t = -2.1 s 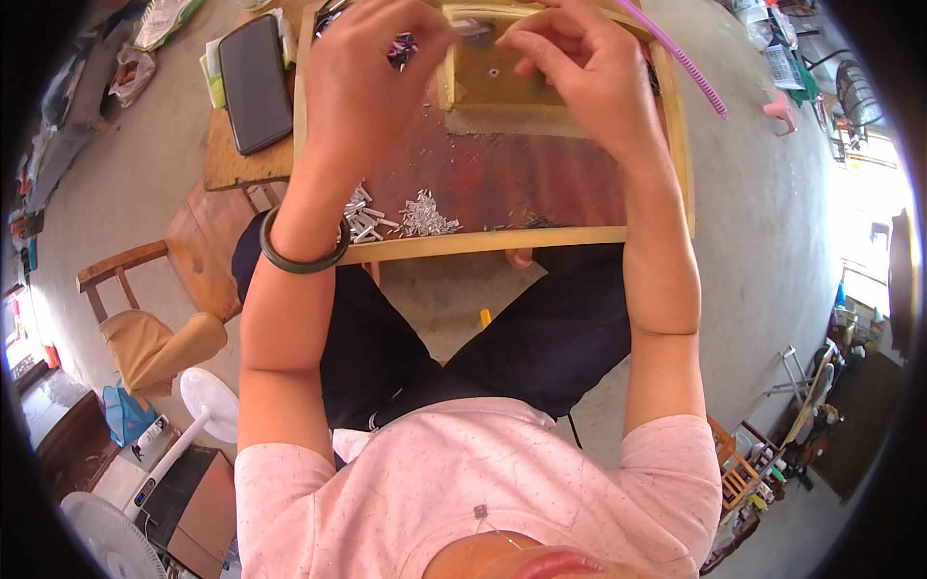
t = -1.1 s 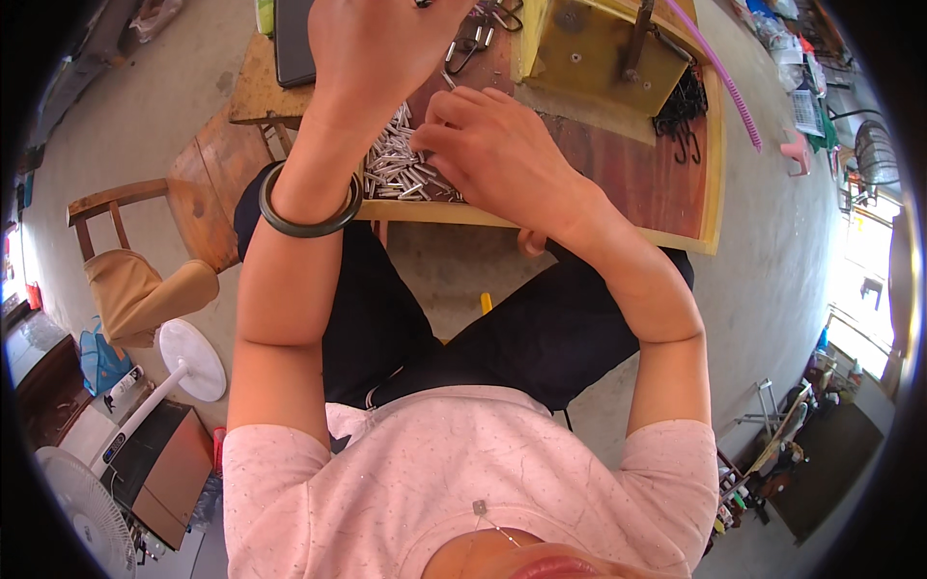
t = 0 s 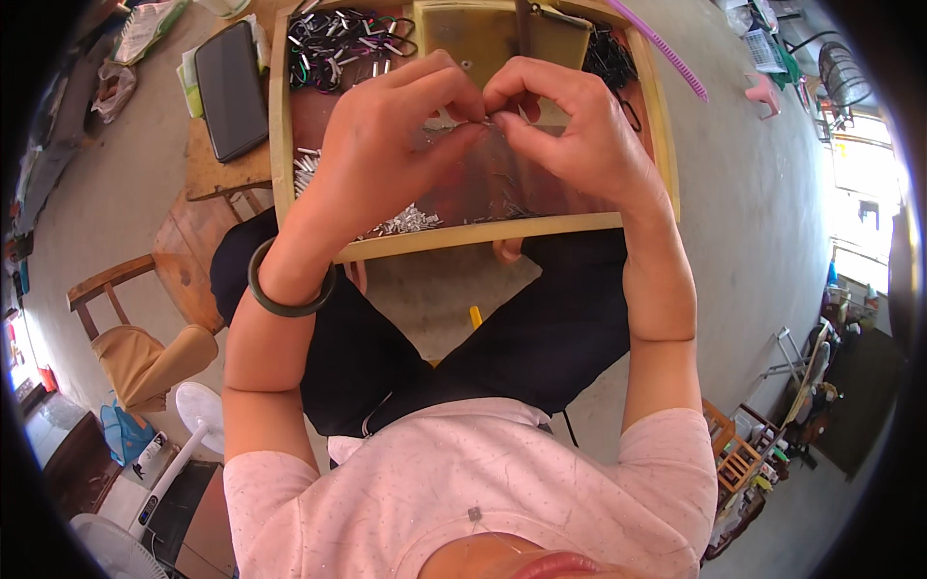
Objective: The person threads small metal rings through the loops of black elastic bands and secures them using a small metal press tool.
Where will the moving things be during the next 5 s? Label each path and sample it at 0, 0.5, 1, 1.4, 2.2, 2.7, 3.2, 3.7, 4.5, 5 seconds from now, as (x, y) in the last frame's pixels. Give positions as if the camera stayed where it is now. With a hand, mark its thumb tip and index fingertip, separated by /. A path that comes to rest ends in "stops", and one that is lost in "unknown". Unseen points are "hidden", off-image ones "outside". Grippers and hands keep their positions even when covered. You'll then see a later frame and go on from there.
small silver metal tube: (485, 120) (485, 80) (489, 100) (492, 96) (477, 102) (452, 95) (450, 89) (470, 104) (482, 98) (496, 135)
tiny dark spring: hidden hidden (510, 90) (500, 89) (481, 101) hidden hidden hidden hidden hidden
left hand: (465, 130)/(464, 105) (470, 88)/(478, 72) (477, 108)/(480, 91) (484, 105)/(487, 93) (471, 106)/(473, 105) (443, 97)/(448, 98) (441, 94)/(443, 96) (463, 107)/(460, 100) (468, 102)/(463, 94) (474, 133)/(482, 121)
right hand: (501, 123)/(489, 102) (506, 180)/(506, 173) (522, 95)/(515, 84) (511, 84)/(501, 79) (491, 109)/(491, 93) (494, 189)/(509, 170) (511, 160)/(514, 157) (506, 127)/(508, 128) (501, 97)/(497, 100) (508, 130)/(504, 131)

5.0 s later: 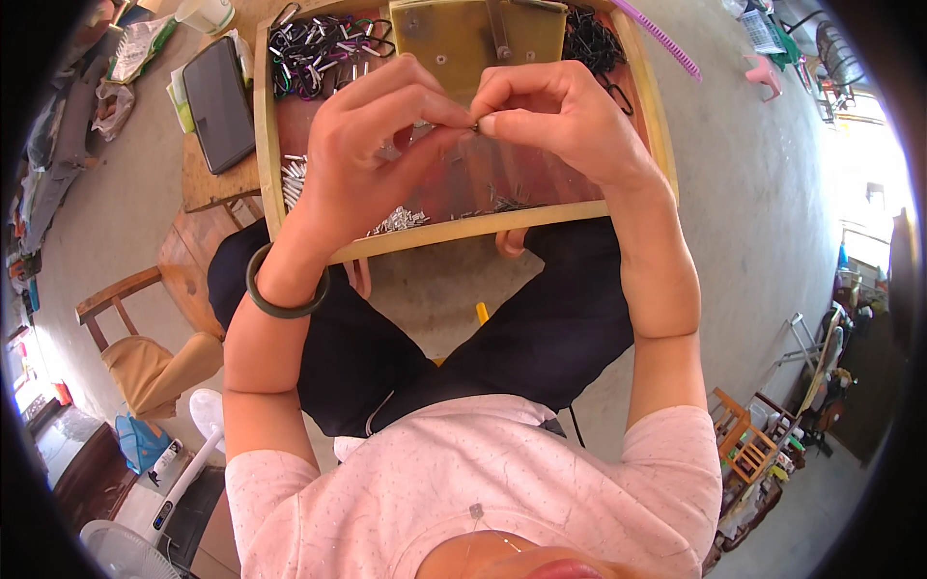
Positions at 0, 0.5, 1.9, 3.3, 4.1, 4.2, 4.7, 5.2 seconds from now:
black metal hook: hidden hidden hidden (450, 25) (414, 2) (414, 1) (415, 3) (418, 13)
small silver metal tube: (471, 127) (457, 104) hidden (460, 56) (429, 26) (429, 23) (428, 24) hidden
left hand: (449, 128)/(455, 115) (440, 109)/(440, 96) (327, 24)/(334, 19) (453, 58)/(445, 59) (428, 22)/(394, 36) (427, 21)/(394, 35) (418, 18)/(395, 39) (424, 30)/(380, 71)
right hand: (484, 122)/(480, 123) (471, 109)/(469, 109) outside/(418, 4) (466, 46)/(469, 47) (437, 32)/outside (438, 32)/outside (439, 32)/outside outside

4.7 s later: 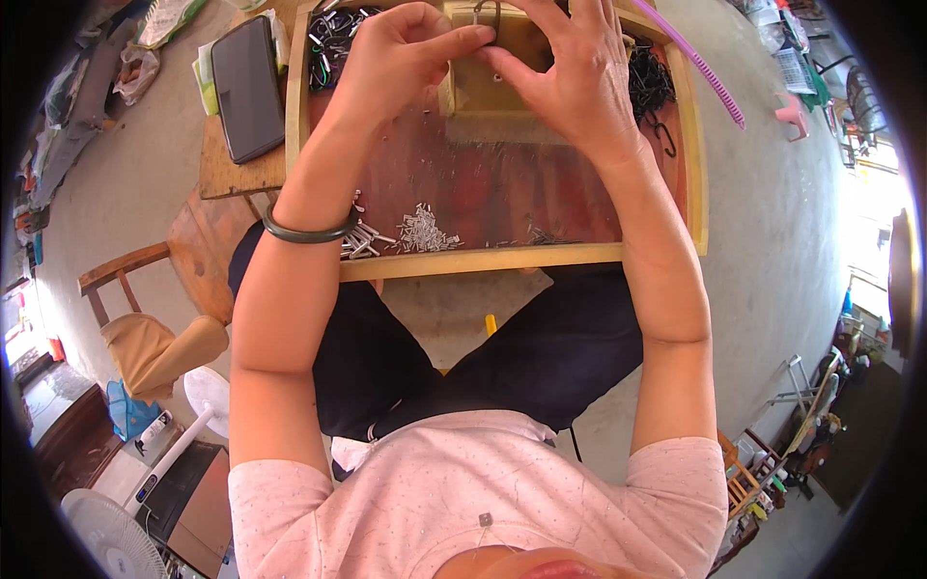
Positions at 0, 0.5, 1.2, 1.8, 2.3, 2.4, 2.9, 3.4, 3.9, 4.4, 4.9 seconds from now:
black metal hook: (487, 14) (485, 23) hidden hidden hidden hidden hidden hidden hidden (489, 39) (485, 41)
left hand: (480, 28)/(452, 46) (483, 41)/(431, 78) (453, 36)/outside (457, 38)/outside (458, 37)/outside (461, 34)/outside (461, 32)/outside (467, 28)/outside (470, 29)/outside (464, 36)/outside (459, 38)/outside
right hand: (501, 48)/outside outside (494, 14)/outside (499, 19)/outside (517, 15)/outside (521, 72)/(506, 39) (456, 204)/(452, 204) (451, 188)/(446, 183) (445, 205)/(444, 203) (520, 25)/(515, 10) (492, 13)/(489, 2)

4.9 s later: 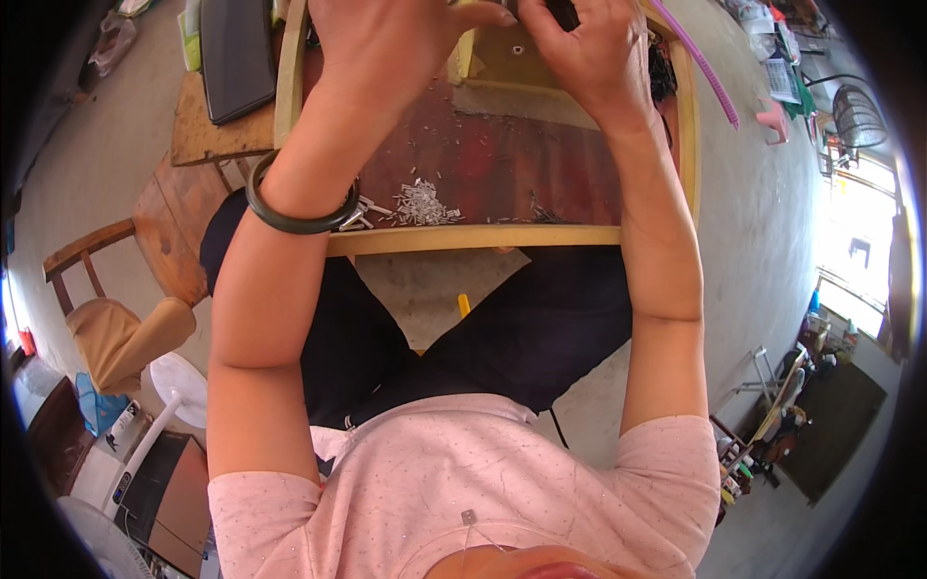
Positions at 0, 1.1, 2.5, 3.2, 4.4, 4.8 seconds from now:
left hand: (481, 3)/outside (492, 8)/outside outside outside (521, 60)/(525, 43) (518, 62)/(518, 51)
right hand: outside outside (449, 146)/(444, 133) (391, 193)/(389, 187) (572, 114)/(570, 107) (560, 144)/(559, 134)

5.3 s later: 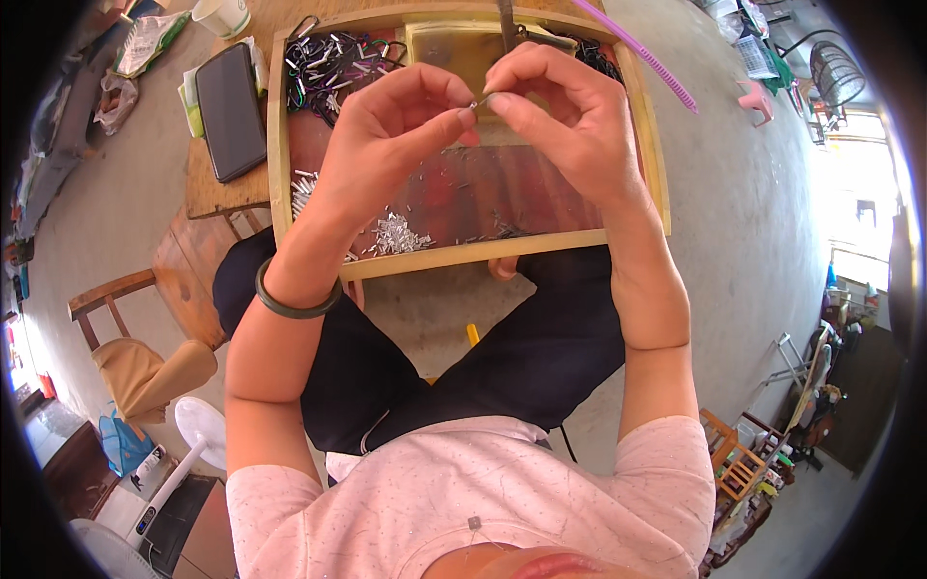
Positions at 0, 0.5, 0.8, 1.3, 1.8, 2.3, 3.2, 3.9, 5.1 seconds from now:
small silver metal tube: (474, 106) (459, 105) (441, 102) (422, 90) (427, 89) (426, 88) (431, 91) (445, 106) (469, 127)
tiny dark spring: (484, 100) (464, 103) hidden hidden hidden hidden hidden hidden hidden
left hand: (465, 116)/(468, 104) (457, 115)/(456, 110) (436, 109)/(433, 105) (411, 91)/(417, 94) (415, 93)/(418, 95) (413, 92)/(417, 94) (419, 95)/(422, 98) (444, 112)/(439, 103) (466, 132)/(461, 116)
right hand: (496, 100)/(494, 92) (482, 102)/(471, 87) (478, 129)/(474, 116) (507, 193)/(515, 182) (502, 196)/(515, 183) (515, 188)/(505, 182) (519, 179)/(514, 173) (503, 176)/(511, 168) (492, 125)/(487, 127)

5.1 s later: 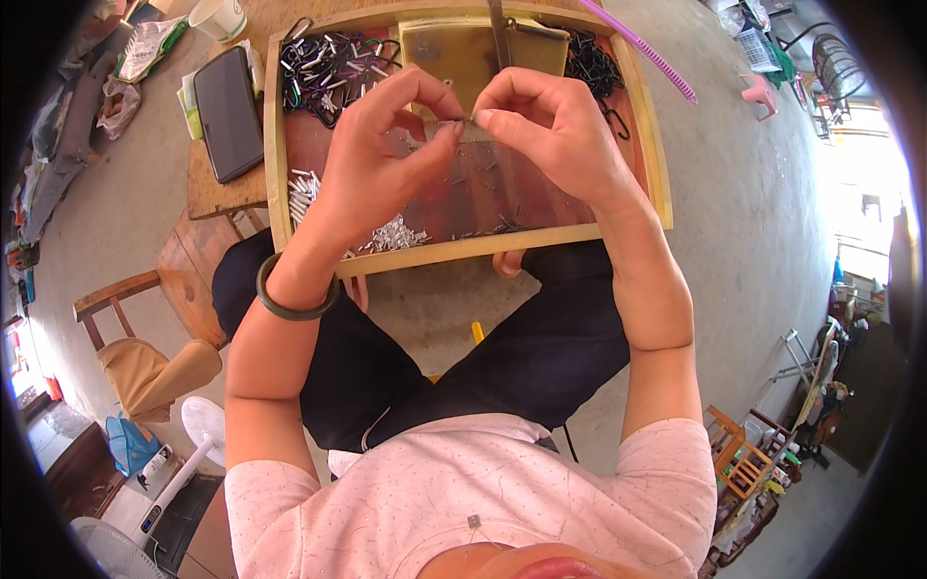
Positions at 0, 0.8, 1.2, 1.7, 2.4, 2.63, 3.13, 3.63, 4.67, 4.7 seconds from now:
black metal hook: (618, 124) (618, 124) (618, 124) (618, 124) (618, 124) (618, 124) (605, 122) (457, 62) (431, 24) (430, 24)
small silver metal tube: (459, 122) (463, 120) (444, 103) (379, 39) (373, 32) (347, 38) (385, 46) (438, 70) (438, 40) (438, 40)
left hand: (456, 126)/(450, 110) (447, 123)/(453, 109) (438, 114)/(437, 98) (358, 47)/(357, 33) (345, 44)/(353, 36) (332, 47)/(346, 33) (373, 46)/(383, 46) (430, 78)/(430, 86) (433, 41)/(408, 49) (433, 41)/(408, 49)
right hand: (482, 118)/(478, 121) (476, 119)/(471, 117) (460, 103)/(454, 88) (442, 9)/(433, 19) (449, 15)/(430, 20) (522, 30)/(513, 21) (616, 122)/(617, 116) (477, 85)/(463, 67) (445, 54)/(443, 2) (445, 54)/(442, 2)

